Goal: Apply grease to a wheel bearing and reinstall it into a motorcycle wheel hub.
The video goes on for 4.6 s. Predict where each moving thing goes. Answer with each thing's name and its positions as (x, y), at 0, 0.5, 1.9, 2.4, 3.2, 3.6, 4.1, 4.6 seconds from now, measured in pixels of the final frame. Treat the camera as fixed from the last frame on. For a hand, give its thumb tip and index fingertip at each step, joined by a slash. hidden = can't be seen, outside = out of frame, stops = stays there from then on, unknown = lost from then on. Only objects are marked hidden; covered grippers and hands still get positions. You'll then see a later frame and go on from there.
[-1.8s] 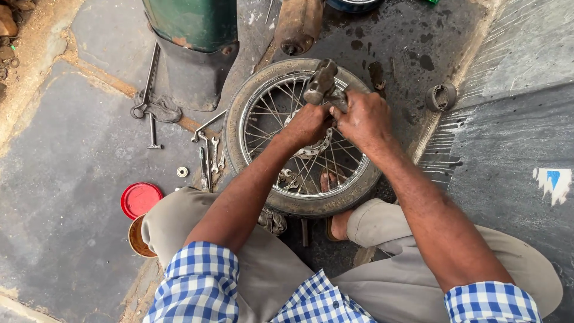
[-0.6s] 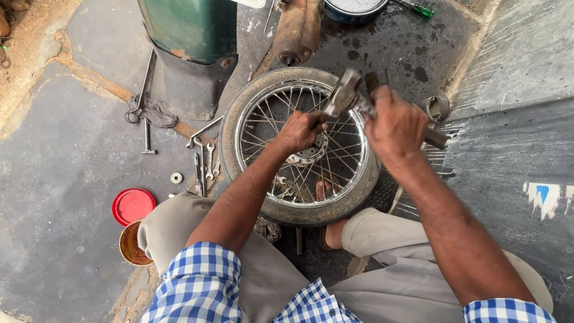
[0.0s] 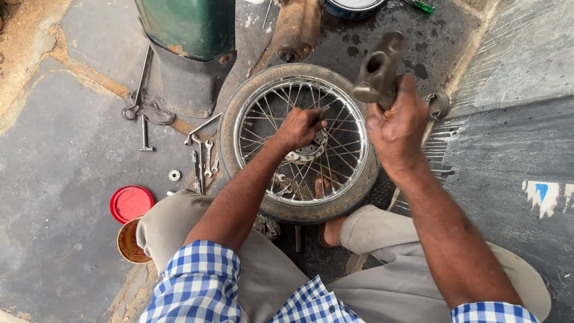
ball-peen hammer: (381, 79) (363, 102) (358, 119) (331, 92) (356, 110) (338, 103) (341, 160) (294, 247)
thin metal punch rod: (321, 111) (313, 105) (313, 102) (309, 108) (313, 107) (292, 151) (240, 263) outside
left hand: (327, 123)/(320, 126) (316, 116)/(313, 117) (306, 114)/(309, 114) (310, 112)/(311, 114) (306, 116)/(308, 115) (308, 118)/(310, 116) (295, 111)/(292, 112) (193, 206)/(193, 205)
right hand: (373, 92)/(378, 91) (370, 118)/(375, 111) (372, 135)/(371, 124) (348, 103)/(349, 87) (368, 128)/(364, 114) (357, 106)/(353, 92) (342, 175)/(344, 161) (310, 251)/(306, 240)

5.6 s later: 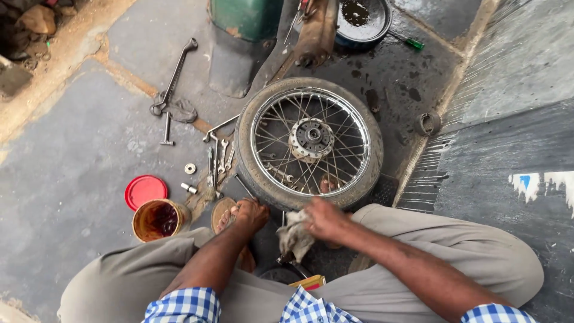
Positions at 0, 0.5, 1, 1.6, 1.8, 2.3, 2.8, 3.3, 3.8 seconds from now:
thin metal punch rod: (246, 189) (290, 220) stops
spoked motorcycle wheel: (309, 144) (317, 156) (334, 161) (385, 115) (393, 106) (388, 135) (373, 165) (324, 179) (320, 169)
dirty grey rag: (295, 236) (310, 219) (374, 215) (482, 97) (448, 123) (443, 155) (401, 146) (293, 151) (269, 173)
left hand: (259, 220)/(258, 210) (273, 187)/(276, 194) (332, 185)/(330, 188) (384, 129)/(425, 90) (356, 132)/(385, 84) (350, 212)/(349, 159) (408, 256)/(346, 199) (367, 230)/(330, 202) (342, 224)/(325, 206)
right hand: (306, 225)/(312, 217) (315, 239)/(309, 201) (370, 224)/(362, 184) (468, 110)/(470, 76) (476, 106)/(476, 90) (462, 112)/(434, 104) (382, 110)/(366, 112) (264, 137)/(270, 141) (251, 162)/(278, 153)

